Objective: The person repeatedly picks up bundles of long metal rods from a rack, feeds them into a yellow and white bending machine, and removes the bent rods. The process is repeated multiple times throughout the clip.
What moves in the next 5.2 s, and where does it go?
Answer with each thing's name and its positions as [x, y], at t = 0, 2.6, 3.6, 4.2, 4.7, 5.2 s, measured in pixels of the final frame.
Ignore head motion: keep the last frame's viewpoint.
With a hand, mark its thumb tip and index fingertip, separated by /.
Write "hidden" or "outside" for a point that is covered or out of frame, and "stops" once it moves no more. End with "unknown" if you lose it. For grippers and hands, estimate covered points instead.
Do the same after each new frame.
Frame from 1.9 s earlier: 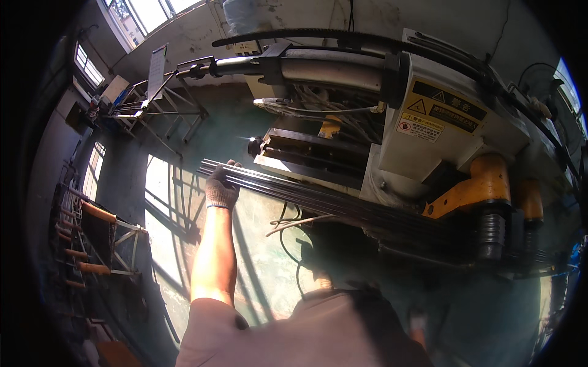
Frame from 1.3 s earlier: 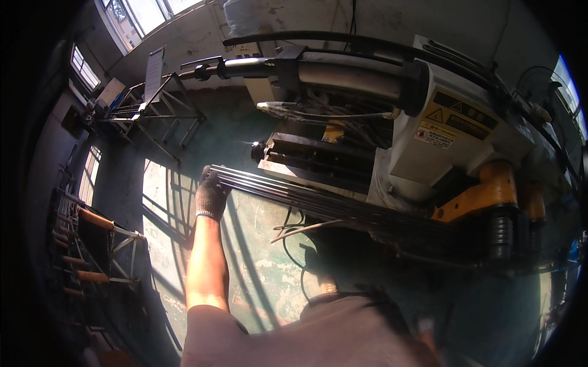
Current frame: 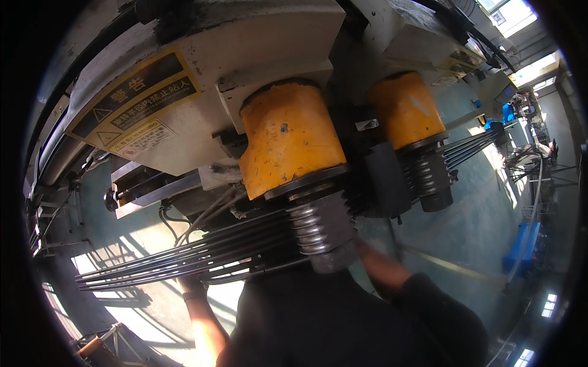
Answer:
bundle of long dark metal rods: [308, 225] [369, 211] [366, 208] [372, 217] [380, 232] [394, 231]
right hand: [331, 233]/[334, 231] [375, 163]/[373, 150] [369, 161]/[370, 148] [364, 159]/[365, 150] [364, 174]/[367, 163] [365, 176]/[364, 167]

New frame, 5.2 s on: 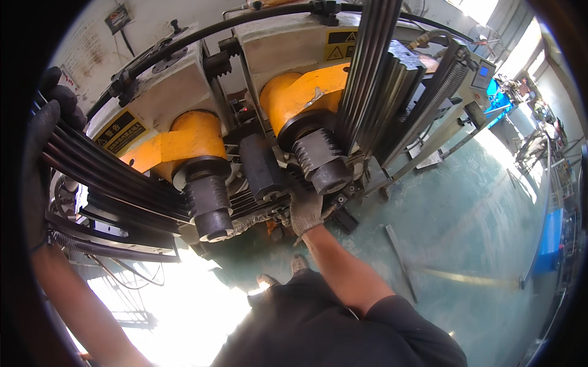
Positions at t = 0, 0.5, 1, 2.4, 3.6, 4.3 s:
bundle of long dark metal rods: [250, 202] [248, 202] [312, 274] hidden hidden hidden
right hand: [286, 178]/[287, 170] [287, 179]/[287, 171] [348, 242]/[346, 237] [470, 268]/[475, 259] [188, 345]/[192, 339] outside/[143, 363]

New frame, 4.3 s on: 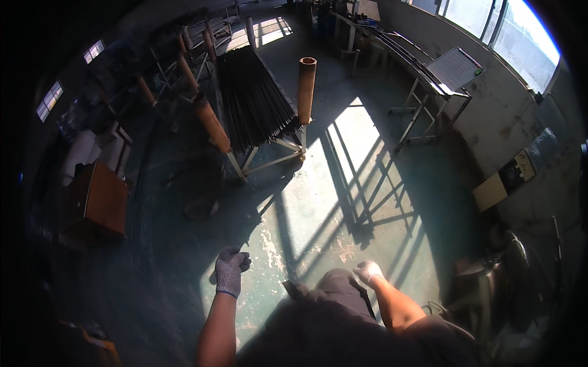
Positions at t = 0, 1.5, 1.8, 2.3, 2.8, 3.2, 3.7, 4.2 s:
bundle of long dark metal rods: hidden hidden hidden [280, 132] [290, 206] [366, 250] [460, 336] outside
left hand: [242, 256]/[240, 250] [209, 89]/[207, 92] [210, 87]/[208, 90] [246, 117]/[245, 117] [283, 150]/[282, 152] [362, 147]/[363, 151] [476, 287]/[477, 286] [526, 293]/[526, 293]
right hand: [354, 269]/[358, 267] [268, 137]/[276, 139] [268, 130]/[277, 137] [295, 171]/[303, 183] [322, 313]/[327, 320] outside outside unknown

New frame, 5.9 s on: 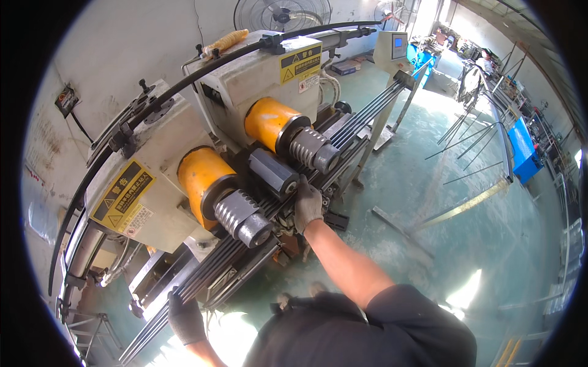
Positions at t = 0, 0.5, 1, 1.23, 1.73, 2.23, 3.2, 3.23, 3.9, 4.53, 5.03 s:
bundle of long dark metal rods: [276, 211] [271, 214] [246, 235] [237, 242] [223, 258] [237, 250] [297, 240] [296, 238] [284, 207] [270, 204] [272, 200]
left hand: [184, 298]/[177, 292] [177, 303]/[169, 295] [169, 310]/[165, 301] [142, 332]/[140, 326] [126, 355]/[121, 349] [124, 362]/[119, 351] [214, 316]/[210, 311] [212, 314]/[208, 309] [197, 312]/[194, 297] [119, 313]/[113, 301] [60, 235]/[57, 222]
right hand: [303, 176]/[290, 182] [321, 201]/[311, 203] [330, 234]/[329, 236] [354, 248]/[355, 249] [348, 289]/[344, 284] [324, 288]/[320, 282] [324, 250]/[320, 247] [323, 249]/[319, 246] [318, 192]/[311, 190] [300, 173]/[293, 172] [287, 163]/[285, 161]

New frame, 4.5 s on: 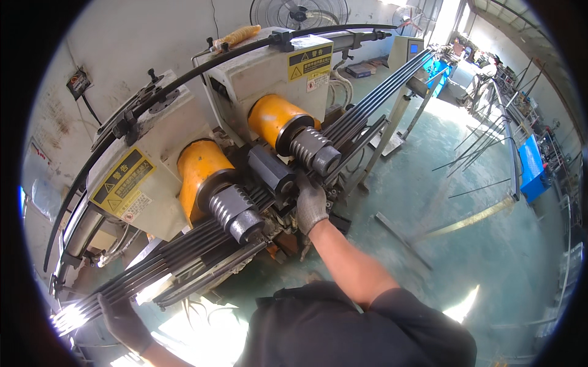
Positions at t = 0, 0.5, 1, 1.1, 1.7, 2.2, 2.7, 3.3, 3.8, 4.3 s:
left hand: [110, 294]/[105, 282] [58, 214]/[56, 202] [134, 81]/[121, 78] [137, 82]/[125, 76] [137, 83]/[128, 76] [142, 82]/[131, 75] [118, 69]/[105, 64] [114, 117]/[104, 99] [110, 122]/[105, 104] [106, 125]/[102, 113]
right hand: [300, 173]/[294, 172] [288, 162]/[286, 160] [287, 164]/[288, 162] [287, 164]/[288, 163] [288, 165]/[287, 164] [288, 163]/[289, 162] [287, 164]/[289, 163] [285, 175]/[285, 169] [283, 180]/[282, 174] [282, 182]/[281, 176]

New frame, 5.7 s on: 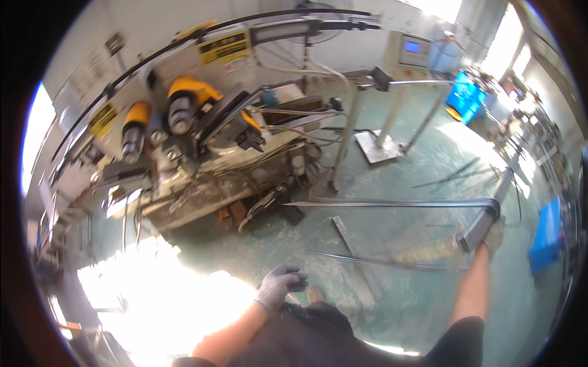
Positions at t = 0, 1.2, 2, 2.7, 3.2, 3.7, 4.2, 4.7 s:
left hand: [293, 278]/[296, 271] [167, 358]/[167, 355] [126, 366]/[128, 365] unknown
right hand: [494, 215]/[496, 217] [238, 287]/[244, 283] [101, 312]/[102, 308] [99, 335]/[100, 330] [92, 352]/[87, 344] [96, 354]/[94, 349] [91, 353]/[92, 349] [87, 351]/[89, 348]

